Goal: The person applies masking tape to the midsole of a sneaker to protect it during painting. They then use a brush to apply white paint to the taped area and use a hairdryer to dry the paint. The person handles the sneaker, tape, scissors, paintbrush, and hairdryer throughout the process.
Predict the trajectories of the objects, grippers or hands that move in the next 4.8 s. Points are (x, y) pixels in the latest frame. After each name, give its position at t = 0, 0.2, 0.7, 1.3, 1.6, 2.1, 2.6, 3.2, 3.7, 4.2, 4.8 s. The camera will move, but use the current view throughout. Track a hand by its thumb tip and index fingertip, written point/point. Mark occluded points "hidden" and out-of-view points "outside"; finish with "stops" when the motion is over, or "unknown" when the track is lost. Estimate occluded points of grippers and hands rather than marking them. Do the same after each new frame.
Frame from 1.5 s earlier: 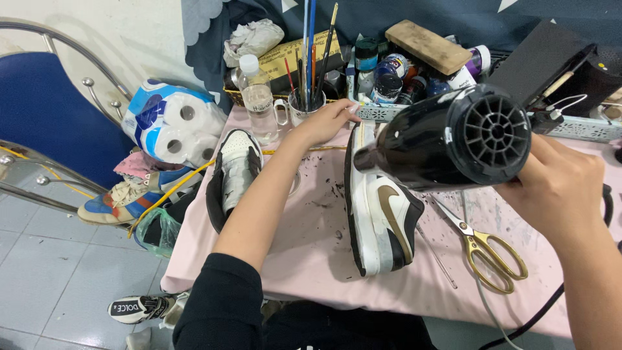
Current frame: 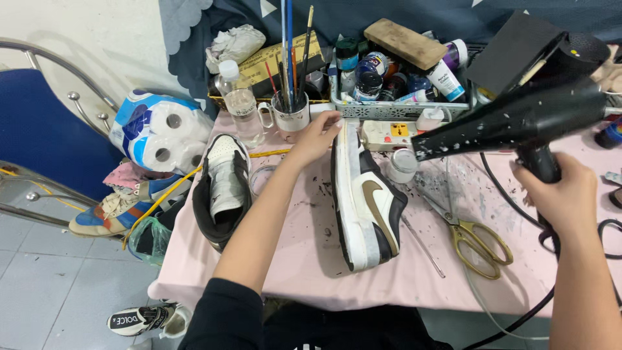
black hairdryer: (525, 122) (519, 161) (508, 172) stops
white and black sneaker with brown swoosh: (365, 197) (362, 201) (362, 204) (356, 207) (343, 199) (334, 201) (333, 192) (339, 191) (346, 191) (333, 171) (343, 161)
thin clear-handled paintbrush: (423, 246) (423, 246) (423, 246) (419, 240) (462, 203) (424, 194) (420, 193) (429, 170) (431, 157) (486, 171) (440, 155)
left hand: (340, 125)/(339, 115) (337, 136)/(337, 123) (334, 141)/(335, 127) (325, 142)/(318, 130) (285, 153)/(275, 139) (266, 170)/(250, 155) (264, 186)/(242, 170) (263, 196)/(248, 182) (285, 210)/(262, 194) (269, 210)/(258, 197) (291, 199)/(273, 196)
right hand: (515, 167)/(533, 174) (513, 199)/(526, 199) (466, 224)/(469, 210) (422, 244)/(423, 228) (451, 243)/(441, 225) (395, 246)/(410, 191) (377, 209)/(412, 184) (399, 197)/(430, 180) (419, 174)/(433, 165) (474, 159)/(461, 164) (436, 154)/(443, 157)

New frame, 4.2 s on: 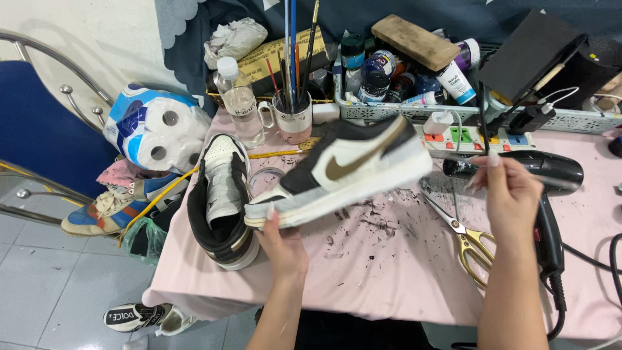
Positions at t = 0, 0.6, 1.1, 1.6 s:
white and black sneaker with brown swoosh: (340, 171) (351, 161) (339, 173) (347, 200)
thin clear-handled paintbrush: (507, 175) (457, 157) (471, 170) (459, 211)
left hand: (272, 212)/(260, 197) (296, 201)/(276, 196) (302, 204)/(274, 199) (314, 242)/(282, 208)
right hand: (493, 161)/(478, 165) (451, 154)/(458, 158) (473, 161)/(476, 169) (458, 230)/(458, 212)

